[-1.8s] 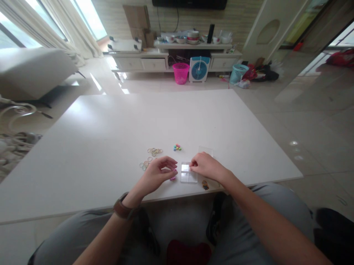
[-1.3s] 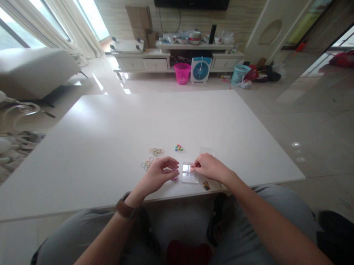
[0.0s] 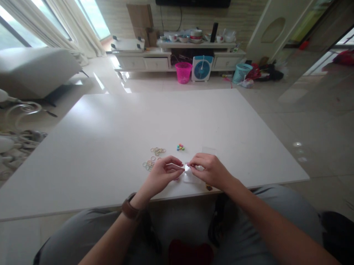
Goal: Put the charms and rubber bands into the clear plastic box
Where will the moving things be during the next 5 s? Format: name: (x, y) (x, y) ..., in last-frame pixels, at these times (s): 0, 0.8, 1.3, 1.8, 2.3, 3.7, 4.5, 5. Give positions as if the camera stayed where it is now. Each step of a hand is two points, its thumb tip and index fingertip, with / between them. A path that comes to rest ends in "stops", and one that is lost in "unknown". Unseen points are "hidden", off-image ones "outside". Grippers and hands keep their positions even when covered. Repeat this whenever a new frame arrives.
small lilac charm: (186, 168) (197, 165) (198, 165) (198, 166) (198, 166) (198, 166) hidden hidden
small blue charm: hidden hidden hidden (174, 176) (172, 175) (200, 162) (199, 170) hidden
left hand: (186, 171)/(182, 167) (188, 183)/(190, 164) (184, 185)/(189, 164) (176, 179)/(179, 177) (174, 178)/(175, 177) (185, 178)/(184, 168) (184, 177)/(184, 168) (186, 174)/(184, 166)
right hand: (191, 166)/(189, 169) (197, 165)/(198, 168) (198, 165)/(199, 168) (201, 162)/(202, 163) (199, 164)/(200, 166) (201, 162)/(201, 164) (202, 168)/(202, 171) (196, 167)/(193, 168)

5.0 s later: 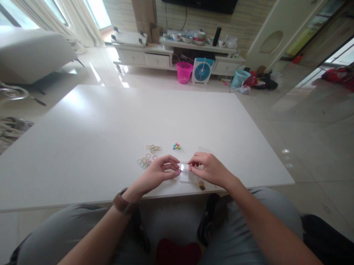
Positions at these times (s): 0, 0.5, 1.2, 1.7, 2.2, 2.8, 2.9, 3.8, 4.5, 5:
small pink charm: (179, 171) (179, 172) (194, 165) (194, 167) (193, 167) (193, 168) (193, 167) hidden hidden hidden
small purple charm: hidden hidden hidden (171, 178) (171, 178) (171, 178) (171, 178) (177, 168) (185, 167) (193, 163)
left hand: (180, 174)/(179, 165) (181, 170)/(179, 166) (173, 174)/(176, 172) (169, 177)/(175, 176) (174, 178)/(186, 173) (176, 178)/(186, 176) (176, 178)/(186, 175) (177, 168)/(180, 159) (180, 172)/(185, 163) (182, 185)/(189, 164)
right hand: (191, 167)/(188, 167) (181, 175)/(179, 175) (195, 165)/(197, 168) (196, 168)/(196, 170) (194, 167)/(196, 171) (197, 169)/(198, 173) (196, 169)/(198, 172) (191, 163)/(189, 166) (183, 169)/(184, 167) (193, 165)/(193, 166)

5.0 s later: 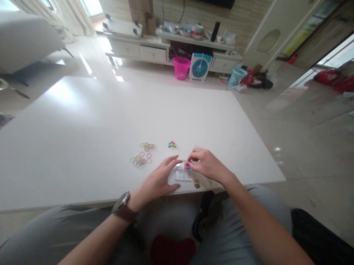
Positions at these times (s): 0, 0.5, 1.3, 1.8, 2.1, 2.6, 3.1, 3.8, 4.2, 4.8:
clear plastic compartment box: (184, 171) (184, 171) (184, 172) (175, 165) (175, 166) stops
small purple charm: (189, 162) (187, 165) (188, 166) (179, 159) (178, 159) (180, 158) hidden hidden hidden hidden
green bead charm: hidden hidden hidden hidden hidden (172, 145) (173, 143) (176, 143) (176, 142) (184, 151)
left hand: (177, 184)/(184, 163) (177, 181)/(184, 163) (177, 181)/(183, 164) (168, 175)/(176, 158) (169, 178)/(175, 156) (150, 157)/(154, 145) (152, 159)/(157, 151) (154, 161)/(158, 153) (154, 161)/(159, 154) (170, 177)/(174, 155)
right hand: (188, 164)/(189, 165) (187, 167)/(187, 170) (190, 163)/(191, 166) (187, 167)/(185, 167) (186, 162)/(183, 160) (181, 146)/(178, 140) (176, 147)/(171, 144) (178, 146)/(175, 143) (180, 148)/(173, 143) (185, 150)/(185, 152)

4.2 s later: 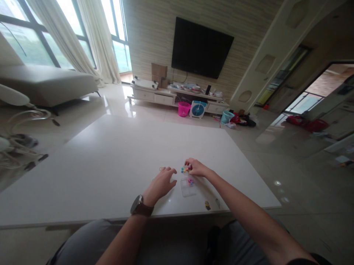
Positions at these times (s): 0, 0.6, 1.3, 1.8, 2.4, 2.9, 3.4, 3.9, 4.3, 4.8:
green bead charm: (188, 167) (197, 174) (194, 185) (191, 187) (192, 189) (192, 189) (192, 190) (192, 190) hidden hidden
pink bead charm: hidden (190, 168) (190, 168) (190, 168) (190, 168) (192, 173) (195, 183) (194, 188) stops
orange bead charm: hidden (187, 170) (187, 170) (187, 170) (187, 170) (189, 174) (189, 178) (190, 183) (191, 187) (192, 189)
left hand: (175, 181)/(178, 176) (187, 196)/(190, 177) (188, 195)/(191, 178) stops
right hand: (191, 173)/(186, 168) (198, 173)/(198, 175) (196, 187)/(196, 190) (194, 190)/(193, 193) (195, 180)/(193, 181) (193, 174)/(190, 176) (195, 184)/(195, 186) (196, 191)/(197, 194) (194, 189)/(195, 194) (195, 190)/(192, 188)

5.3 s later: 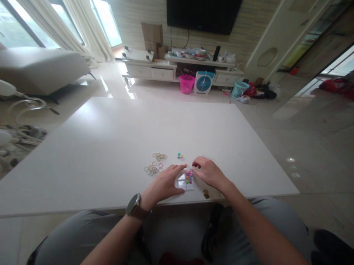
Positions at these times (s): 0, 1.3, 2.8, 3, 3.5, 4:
yellow bead charm: (181, 157) (181, 157) hidden (187, 162) (191, 165) (189, 181)
right hand: (193, 169)/(193, 169) (187, 183)/(188, 186) (184, 162)/(179, 157) (190, 163)/(185, 165) (191, 166)/(190, 169) (192, 183)/(191, 186)

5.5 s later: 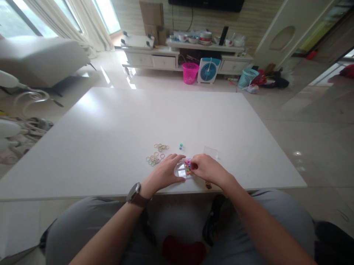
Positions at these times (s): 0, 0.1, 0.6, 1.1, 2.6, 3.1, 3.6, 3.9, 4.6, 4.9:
blue bead charm: (181, 148) (181, 148) (181, 149) (188, 153) (191, 159) (190, 163) stops
left hand: (184, 179)/(186, 160) (184, 179)/(187, 159) (183, 180)/(184, 166) (183, 181)/(186, 164) (182, 178)/(185, 163) (183, 177)/(191, 160) (183, 166)/(186, 165) stops
right hand: (193, 169)/(193, 172) (194, 167)/(194, 171) (187, 155)/(178, 151) (192, 155)/(185, 153) (192, 161)/(189, 162) (192, 167)/(187, 163) (190, 167)/(188, 163) (189, 167)/(190, 162) stops

